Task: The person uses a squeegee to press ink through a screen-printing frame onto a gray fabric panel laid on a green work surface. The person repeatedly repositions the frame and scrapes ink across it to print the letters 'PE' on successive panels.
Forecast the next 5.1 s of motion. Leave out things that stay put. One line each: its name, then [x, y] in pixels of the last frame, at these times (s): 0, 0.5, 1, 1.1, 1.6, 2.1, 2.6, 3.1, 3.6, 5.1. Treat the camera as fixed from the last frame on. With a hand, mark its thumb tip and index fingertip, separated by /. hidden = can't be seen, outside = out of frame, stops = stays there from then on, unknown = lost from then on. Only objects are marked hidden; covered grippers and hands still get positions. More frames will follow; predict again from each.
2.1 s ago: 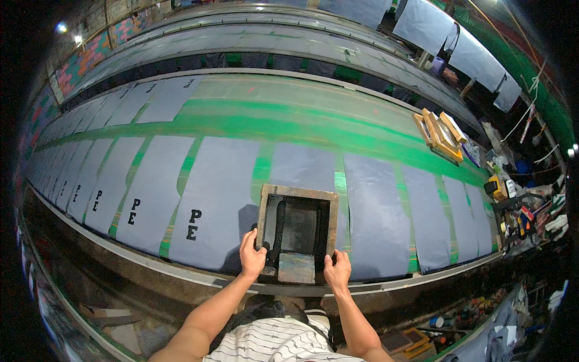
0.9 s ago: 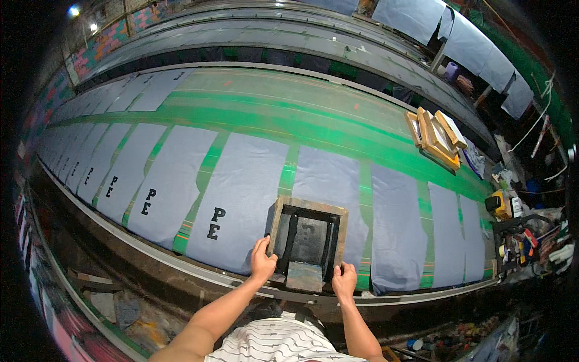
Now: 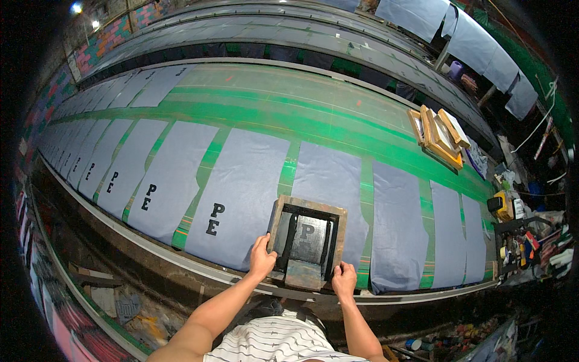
ink-stained squeegee: [303, 274] [302, 271] [303, 271] [303, 274] [310, 232] [313, 214] [309, 246] [302, 273] stops
right hand: [337, 266]/[341, 262] [302, 288]/[303, 276] [309, 284]/[307, 272] [308, 287]/[306, 274] [315, 243]/[312, 234] [316, 219]/[318, 217] [313, 257]/[312, 251] [307, 287]/[305, 274] [337, 263]/[342, 259] [340, 268]/[344, 261]

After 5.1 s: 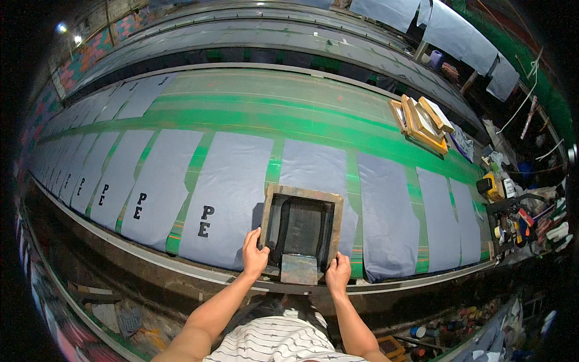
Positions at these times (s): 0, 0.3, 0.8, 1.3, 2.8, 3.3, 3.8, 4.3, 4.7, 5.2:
wooden screen-printing frame with black ink: [300, 233] [318, 230] [369, 235] [377, 241] stops
ink-stained squeegee: [299, 270] [317, 266] [371, 266] [378, 271] [381, 271] [381, 263] [376, 268] [376, 255] [378, 229] [378, 218]
left hand: [265, 248]/[260, 229] [282, 244]/[277, 225] [340, 251]/[334, 234] [349, 256]/[344, 241] stops
right hand: [335, 259]/[338, 252] [352, 256]/[354, 249] [397, 255]/[397, 248] [402, 259]/[402, 253] [398, 262]/[401, 253] [389, 271]/[388, 262] [386, 273]/[386, 267] [385, 264]/[385, 254] [389, 236]/[387, 229] [388, 224]/[389, 219]

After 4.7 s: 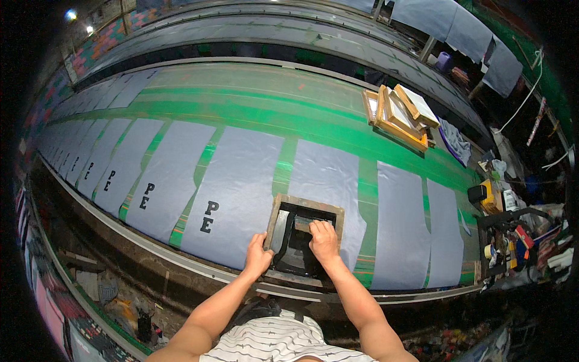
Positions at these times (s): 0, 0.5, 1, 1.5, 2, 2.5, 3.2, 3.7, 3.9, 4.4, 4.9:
wooden screen-printing frame with black ink: [305, 240] [304, 241] [304, 239] [305, 240] [304, 241] [305, 241] [306, 242] [324, 239] [347, 240] [385, 248] [387, 253]
ink-stained squeegee: [310, 226] [312, 213] [308, 236] [300, 274] [301, 274] [301, 276] [302, 277] [318, 274] [342, 275] [379, 280] [381, 284]
left hand: [269, 251]/[265, 234] [269, 251]/[265, 233] [268, 250]/[265, 233] [269, 251]/[265, 233] [269, 250]/[265, 233] [268, 252]/[265, 234] [268, 252]/[266, 234] [287, 250]/[284, 231] [312, 253]/[309, 235] [357, 262]/[354, 246] [361, 267]/[358, 251]
right hand: [316, 235]/[311, 226] [316, 220]/[315, 215] [312, 245]/[311, 240] [302, 289]/[302, 276] [335, 260]/[340, 258] [337, 265]/[342, 260] [338, 265]/[342, 260] [355, 262]/[359, 257] [376, 261]/[379, 257] [407, 266]/[408, 261] [408, 270]/[409, 267]

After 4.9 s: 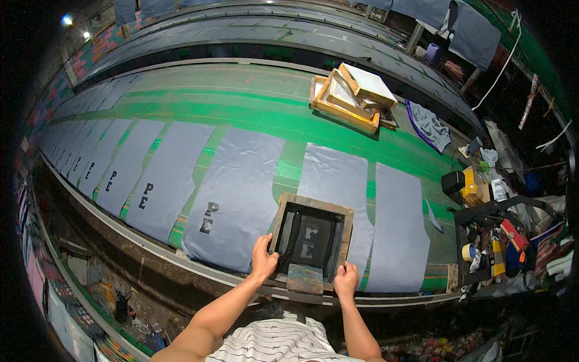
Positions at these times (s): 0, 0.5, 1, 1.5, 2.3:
right hand: [341, 266]/[345, 262] [343, 267]/[347, 263] [343, 268]/[347, 264] [328, 273]/[334, 264] [316, 287]/[312, 276]

